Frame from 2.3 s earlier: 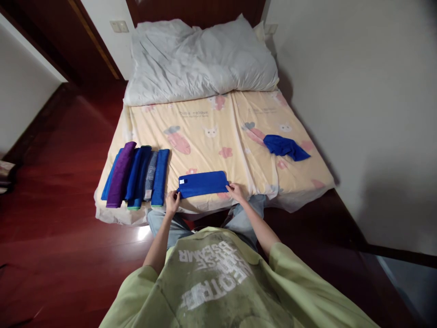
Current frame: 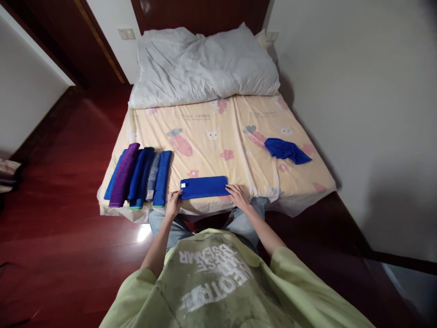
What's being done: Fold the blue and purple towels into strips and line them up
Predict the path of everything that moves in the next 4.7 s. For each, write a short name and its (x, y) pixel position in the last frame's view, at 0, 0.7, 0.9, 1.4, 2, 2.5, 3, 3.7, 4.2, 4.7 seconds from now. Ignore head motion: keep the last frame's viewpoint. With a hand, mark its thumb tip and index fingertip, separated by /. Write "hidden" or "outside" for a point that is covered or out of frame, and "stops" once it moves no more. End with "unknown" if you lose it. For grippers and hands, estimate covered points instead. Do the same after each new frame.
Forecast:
small blue towel with white tag: (204, 187) (204, 187) (203, 185) (203, 183) (204, 183) (204, 181) (202, 188) (176, 194) (136, 176) (142, 180)
left hand: (177, 200)/(184, 192) (179, 193)/(180, 189) (179, 188)/(179, 186) (179, 185)/(178, 183) (185, 188)/(188, 184) (182, 186)/(189, 180) (177, 201)/(186, 194) (171, 221)/(178, 214) (146, 205)/(152, 196) (151, 205)/(157, 197)
right hand: (231, 194)/(223, 188) (228, 187)/(227, 186) (227, 183)/(226, 184) (225, 179)/(225, 182) (226, 183)/(221, 181) (225, 183)/(219, 178) (227, 184)/(219, 180) (201, 171)/(193, 172) (159, 151)/(154, 153) (163, 168)/(163, 159)

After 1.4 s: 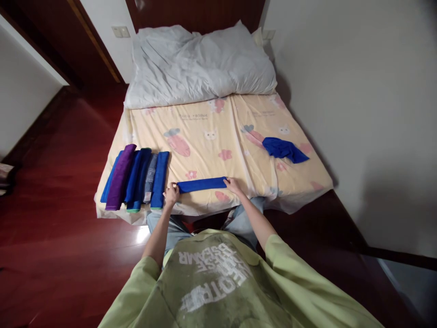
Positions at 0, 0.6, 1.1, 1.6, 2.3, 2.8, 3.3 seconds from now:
small blue towel with white tag: (201, 184) (202, 185) (202, 182) (200, 189) (174, 196) (133, 179) (139, 182)
left hand: (177, 186)/(176, 185) (183, 189)/(186, 185) (181, 187)/(187, 181) (176, 202)/(184, 195) (170, 223)/(177, 216) (144, 207)/(150, 198) (149, 207)/(155, 198)
right hand: (224, 180)/(224, 183) (224, 184)/(219, 181) (224, 183)/(217, 179) (226, 185)/(218, 181) (199, 172)/(192, 173) (157, 153)/(152, 155) (161, 170)/(161, 160)

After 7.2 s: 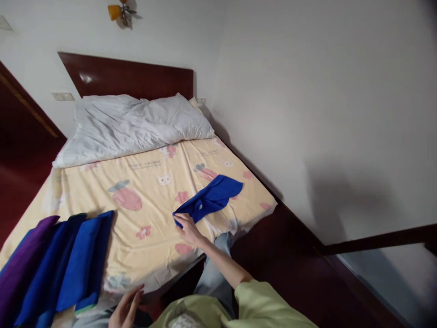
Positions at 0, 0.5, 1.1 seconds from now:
long blue towel: (210, 199) (182, 230) (173, 243)
left hand: (142, 296)/(144, 289) (139, 280)/(136, 270) (113, 293)/(113, 285)
right hand: (177, 226)/(171, 217) (138, 281)/(128, 267) (159, 284)/(153, 273)

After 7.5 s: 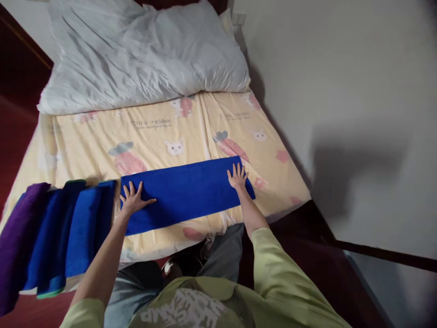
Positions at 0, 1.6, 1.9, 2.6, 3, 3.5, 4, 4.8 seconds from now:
left hand: (156, 197)/(139, 182) (120, 243)/(131, 235) (120, 244)/(131, 238) (142, 227)/(135, 213) (142, 229)/(135, 213) (135, 213)/(132, 186) (138, 202)/(134, 179) (154, 259)/(152, 241)
right hand: (228, 170)/(234, 164) (258, 202)/(257, 199) (255, 201)/(255, 196) (218, 195)/(225, 185) (234, 194)/(240, 185) (233, 193)/(239, 185) (233, 193)/(239, 185) (202, 233)/(201, 230)

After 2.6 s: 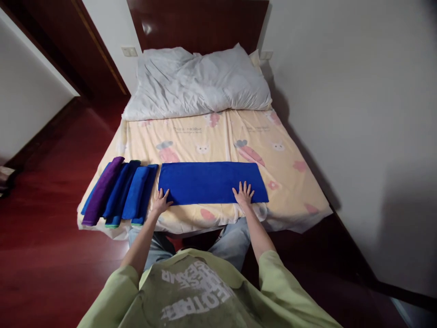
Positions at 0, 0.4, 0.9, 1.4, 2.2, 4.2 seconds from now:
left hand: (171, 201)/(168, 190) (171, 203)/(167, 190) (168, 190)/(169, 170) (171, 183)/(171, 165) (176, 227)/(177, 212) (207, 167)/(207, 166)
right hand: (234, 188)/(241, 182) (248, 190)/(255, 184) (248, 189)/(255, 184) (248, 189)/(254, 184) (217, 213)/(216, 211) unknown

